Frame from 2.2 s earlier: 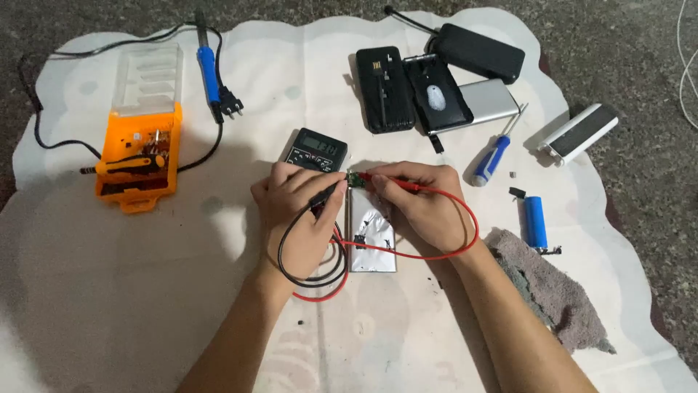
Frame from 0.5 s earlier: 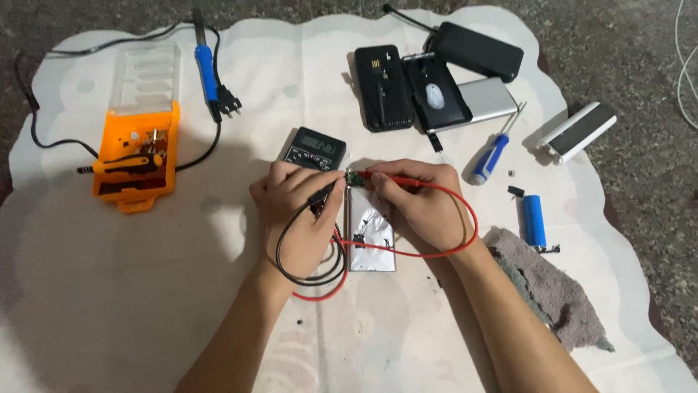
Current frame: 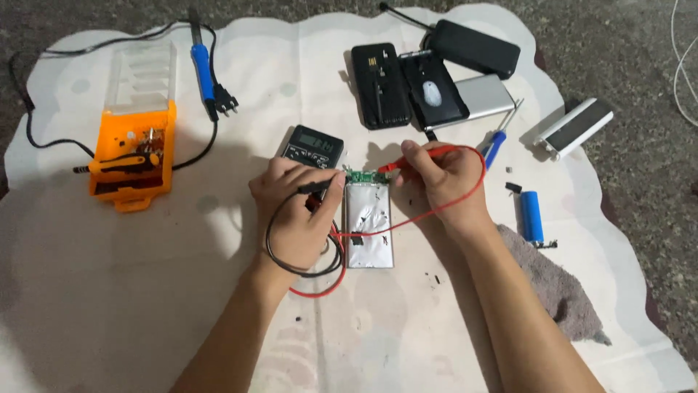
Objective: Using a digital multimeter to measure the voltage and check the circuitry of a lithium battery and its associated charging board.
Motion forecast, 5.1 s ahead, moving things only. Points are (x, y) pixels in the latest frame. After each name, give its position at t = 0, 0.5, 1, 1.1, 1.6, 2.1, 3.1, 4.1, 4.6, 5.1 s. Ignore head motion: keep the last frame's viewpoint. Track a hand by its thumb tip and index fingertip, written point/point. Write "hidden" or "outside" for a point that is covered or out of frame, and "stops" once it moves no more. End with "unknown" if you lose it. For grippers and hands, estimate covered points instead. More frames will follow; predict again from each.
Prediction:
left hand: (344, 179)/(340, 180) (344, 177)/(340, 177) (345, 179)/(342, 180) (345, 179)/(342, 180) (346, 177)/(341, 179) (345, 179)/(342, 179) (356, 183)/(356, 181) stops
right hand: (404, 148)/(397, 166) (393, 148)/(389, 171) (389, 149)/(390, 175) (391, 149)/(391, 172) (392, 148)/(392, 171) (388, 148)/(387, 171) (406, 146)/(403, 171) stops

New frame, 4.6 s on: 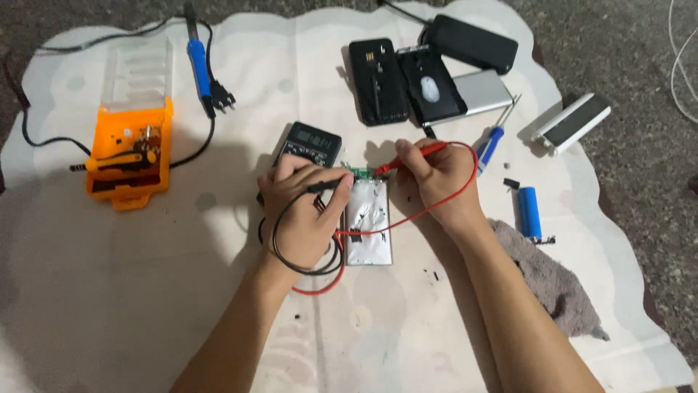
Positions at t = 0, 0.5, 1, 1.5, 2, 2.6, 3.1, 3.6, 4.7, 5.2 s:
right hand: (398, 143)/(396, 170) (398, 143)/(398, 168) (395, 137)/(392, 164) (388, 142)/(386, 167) (390, 140)/(388, 166) (389, 142)/(388, 169) (386, 146)/(387, 166) (388, 145)/(388, 173) (377, 148)/(375, 167) (377, 146)/(376, 166)

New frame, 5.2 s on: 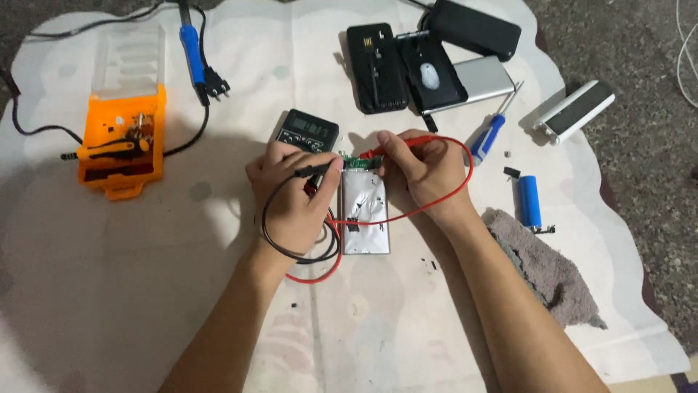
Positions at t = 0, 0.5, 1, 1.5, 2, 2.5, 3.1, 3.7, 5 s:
red multimeter probe: (396, 146) (396, 149) (396, 151) (398, 151) (399, 151) (399, 151) (398, 150) (414, 145) (420, 143)
black multimeter probe: (314, 170) (313, 173) (313, 176) (309, 172) (310, 173) (310, 172) (312, 170) (301, 159) (335, 179)
left hand: (342, 163)/(336, 163) (341, 166)/(337, 165) (340, 169)/(336, 168) (338, 165)/(336, 168) (336, 167)/(332, 167) (338, 167)/(334, 167) (338, 165)/(336, 163) (329, 154)/(325, 158) (361, 174)/(359, 169)
right hand: (373, 137)/(372, 158) (375, 136)/(373, 159) (376, 138)/(376, 163) (383, 135)/(382, 160) (385, 135)/(385, 163) (385, 135)/(382, 161) (386, 140)/(382, 159) (407, 125)/(396, 154) (421, 120)/(404, 146)

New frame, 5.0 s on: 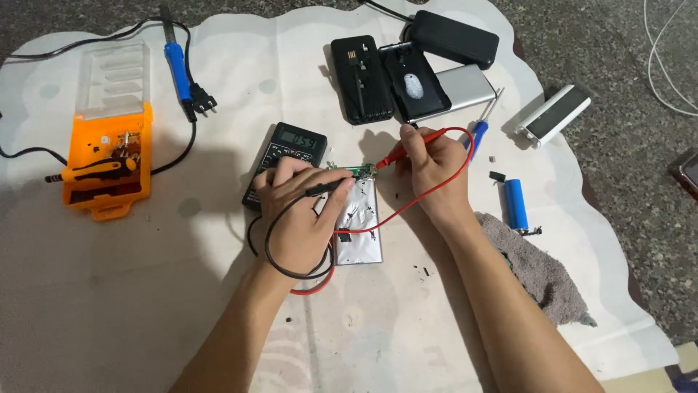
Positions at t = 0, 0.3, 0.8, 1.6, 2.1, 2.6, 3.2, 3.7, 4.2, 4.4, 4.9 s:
red multimeter probe: (408, 148) (407, 150) (409, 149) (408, 150) (407, 152) (427, 143) (411, 153) (413, 150) (411, 151) stops
right hand: (408, 126)/(392, 152) (405, 127)/(393, 156) (407, 128)/(396, 157) (405, 126)/(393, 157) (401, 126)/(389, 157) (427, 117)/(409, 147) (407, 130)/(394, 158) (411, 126)/(398, 149) (407, 127)/(394, 152) (408, 127)/(395, 152) (401, 127)/(389, 154)

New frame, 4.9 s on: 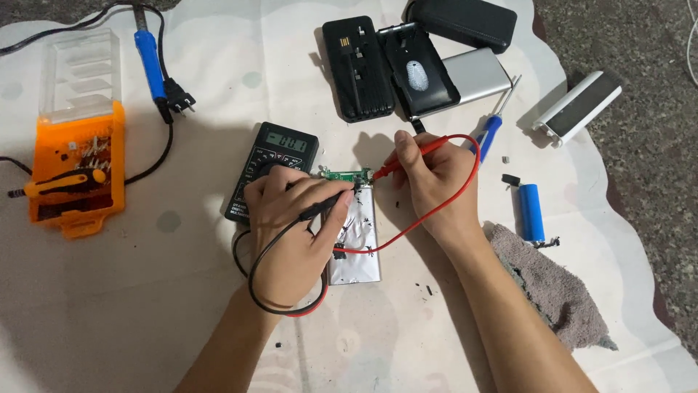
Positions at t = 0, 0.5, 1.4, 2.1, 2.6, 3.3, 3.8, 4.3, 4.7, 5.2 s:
red multimeter probe: (409, 157) (409, 157) (409, 159) (408, 158) (408, 158) (406, 159) (407, 157) (407, 158) (407, 159) (422, 139)
black multimeter probe: (322, 206) (322, 206) (325, 207) (324, 207) (325, 206) (323, 207) (322, 207) (324, 207) (327, 208) (277, 187)
left hand: (354, 194)/(350, 189) (355, 195)/(353, 188) (355, 196)/(353, 189) (355, 195)/(353, 188) (354, 193)/(352, 188) (354, 193)/(351, 189) (353, 193)/(350, 189) (355, 196)/(352, 190) (357, 197)/(352, 191) (307, 179)/(312, 189)
right hand: (401, 129)/(389, 157) (399, 130)/(389, 156) (399, 131)/(391, 156) (399, 130)/(389, 156) (396, 130)/(388, 157) (397, 133)/(389, 157) (396, 131)/(386, 160) (394, 130)/(385, 162) (394, 128)/(386, 161) (404, 145)/(393, 178)

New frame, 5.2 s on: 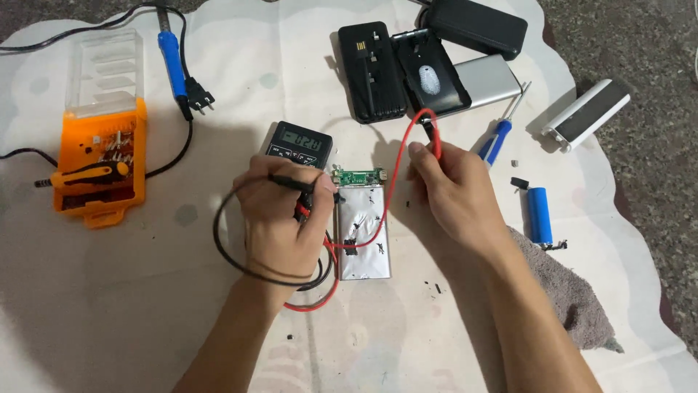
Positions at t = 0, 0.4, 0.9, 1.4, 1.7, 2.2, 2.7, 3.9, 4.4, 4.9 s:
red multimeter probe: (434, 142) (428, 162) (427, 162) (423, 162) (422, 162) (423, 164) (421, 164) (445, 156) (438, 156) (439, 157)
black multimeter probe: (294, 184) (300, 187) (304, 198) (345, 220) (340, 217) (340, 216) (339, 216) (323, 217) stops
left hand: (324, 177)/(328, 187) (324, 176)/(334, 179) (305, 190)/(314, 176) (343, 207)/(331, 175) (341, 205)/(330, 179) (344, 204)/(332, 179) (345, 202)/(332, 180) (333, 203)/(336, 176) (330, 195)/(339, 175) (332, 193)/(341, 174)
right hand: (416, 147)/(405, 179) (408, 166)/(400, 171) (398, 174)/(392, 171) (400, 174)/(393, 170) (400, 179)/(391, 175) (402, 182)/(390, 180) (401, 182)/(388, 182) (392, 174)/(389, 163) (390, 171)/(392, 160) (386, 166)/(388, 159)

